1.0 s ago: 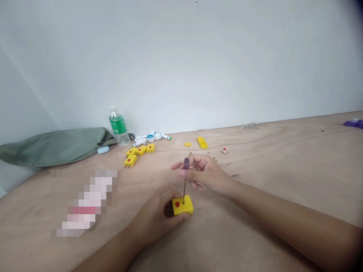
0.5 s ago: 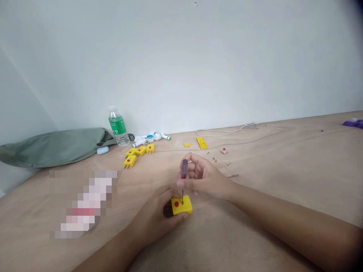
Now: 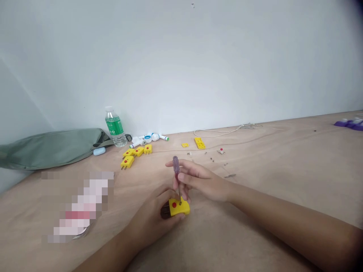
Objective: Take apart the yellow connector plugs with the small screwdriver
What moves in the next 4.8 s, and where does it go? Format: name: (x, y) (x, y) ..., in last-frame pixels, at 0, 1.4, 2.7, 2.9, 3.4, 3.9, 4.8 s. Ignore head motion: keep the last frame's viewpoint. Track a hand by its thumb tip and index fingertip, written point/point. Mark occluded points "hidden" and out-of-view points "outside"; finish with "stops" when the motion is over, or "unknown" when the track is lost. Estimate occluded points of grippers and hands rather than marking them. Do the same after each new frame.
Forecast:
small screwdriver with purple handle: (178, 177) (182, 175) (185, 191) (193, 160) (209, 147) (210, 151) (186, 196)
left hand: (181, 215)/(184, 203) (179, 205)/(185, 206) (176, 193)/(176, 193) (176, 198)/(172, 188) (175, 198)/(171, 191) (176, 214)/(176, 196) (181, 214)/(173, 199)
right hand: (176, 177)/(167, 169) (180, 174)/(173, 174) (180, 195)/(170, 194) (190, 163)/(185, 163) (207, 152)/(206, 149) (207, 155)/(208, 154) (185, 218)/(182, 209)

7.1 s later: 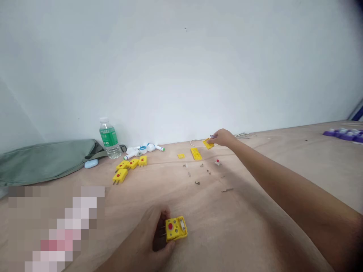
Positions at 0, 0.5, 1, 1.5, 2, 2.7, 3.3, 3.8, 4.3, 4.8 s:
small screwdriver with purple handle: (216, 137) (206, 141) (200, 139) (191, 210) (192, 211) (187, 202) (186, 207) (187, 199) (189, 197) (189, 196)
yellow connector plug body: (176, 228) (177, 229) (176, 228) (177, 231) (180, 233) (181, 217) stops
yellow connector cover: (208, 144) (203, 149) stops
small white cable clamp: (183, 225) (183, 225) (182, 224) (184, 232) (183, 237) hidden hidden (183, 224) stops
left hand: (169, 242)/(171, 219) (166, 248)/(170, 222) (167, 248)/(171, 220) (169, 240)/(185, 223) (183, 241)/(186, 233) (183, 228)/(189, 229) (184, 228)/(190, 222) (182, 229)/(190, 224) stops
right hand: (208, 143)/(213, 142) (204, 145)/(206, 143) (196, 142)/(198, 141) (192, 221)/(182, 211) (190, 208)/(190, 205) (180, 195)/(187, 191) (182, 209)/(178, 194) (187, 195)/(179, 197) (184, 200)/(198, 200) (186, 198)/(186, 192)

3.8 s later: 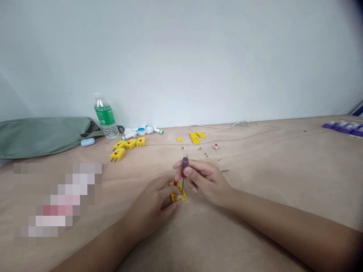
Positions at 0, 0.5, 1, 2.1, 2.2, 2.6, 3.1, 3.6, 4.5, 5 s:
small screwdriver with purple handle: (184, 172) (186, 172) (187, 171) (182, 169) (183, 168) (187, 171) (183, 171) (182, 172) (194, 156) (216, 131)
left hand: (177, 201)/(186, 197) (176, 202)/(185, 196) (175, 202)/(184, 197) (173, 201)/(187, 195) (174, 201)/(187, 196) (174, 202)/(184, 195) (174, 202)/(186, 193) (177, 202)/(188, 192) (178, 189)/(179, 192) (168, 174)/(168, 176)
right hand: (185, 169)/(176, 171) (181, 173)/(195, 175) (184, 172)/(184, 168) (185, 168)/(176, 174) (185, 169)/(175, 171) (181, 177)/(192, 178) (181, 179)/(179, 179) (181, 180)/(182, 182) (194, 157)/(189, 151) (216, 134)/(214, 129)

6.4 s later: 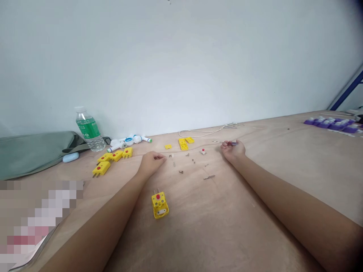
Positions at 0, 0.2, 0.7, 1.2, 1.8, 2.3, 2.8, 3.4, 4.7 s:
small screwdriver with purple handle: hidden hidden (214, 131) (164, 188) (156, 192) (154, 191) (152, 191) (152, 194) (158, 187)
yellow connector plug body: (160, 206) (160, 206) (160, 206) (160, 205) (160, 205) (161, 205) (162, 206) (162, 207) (167, 200)
left hand: (164, 156)/(164, 153) (166, 154)/(166, 151) (145, 176)/(148, 176) (156, 216)/(163, 209) (158, 216)/(162, 214) (158, 216)/(161, 214) (159, 218)/(162, 216) (158, 216)/(165, 213) (166, 208)/(168, 210)

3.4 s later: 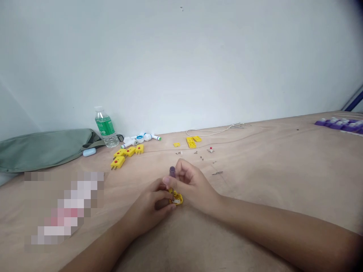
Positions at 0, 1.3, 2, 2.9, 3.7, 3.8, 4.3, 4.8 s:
small screwdriver with purple handle: (172, 181) (177, 175) (175, 173) (176, 174) (176, 173) (178, 175) (179, 175) (183, 175)
yellow connector plug body: (176, 196) (181, 190) stops
small white cable clamp: (176, 201) hidden hidden (182, 196) stops
left hand: (173, 204)/(179, 201) (180, 197)/(182, 199) (181, 198)/(182, 200) (179, 200)/(181, 199) stops
right hand: (164, 182)/(177, 180) (170, 177)/(180, 169) (174, 160)/(169, 161) (175, 171)/(172, 162) (174, 169)/(170, 164) (173, 178)/(181, 166) (177, 172)/(171, 167) (176, 172)/(187, 163)

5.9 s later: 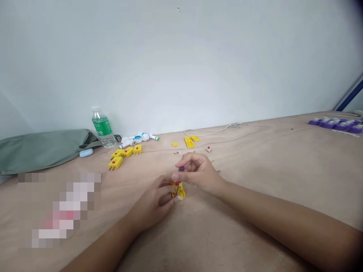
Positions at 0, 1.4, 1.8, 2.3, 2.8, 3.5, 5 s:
small screwdriver with purple handle: (179, 178) (180, 175) (180, 175) (178, 174) (181, 177) (181, 168) (179, 150)
left hand: (176, 198)/(181, 198) (176, 200)/(183, 199) (175, 199)/(183, 197) (176, 198)/(183, 198) (175, 198)/(186, 190) (175, 197)/(183, 197) (176, 153)/(175, 149)
right hand: (173, 177)/(178, 169) (176, 173)/(175, 161) (181, 169)/(177, 159) (176, 175)/(173, 172) (175, 187)/(184, 175) (179, 174)/(172, 178) (182, 152)/(182, 153)

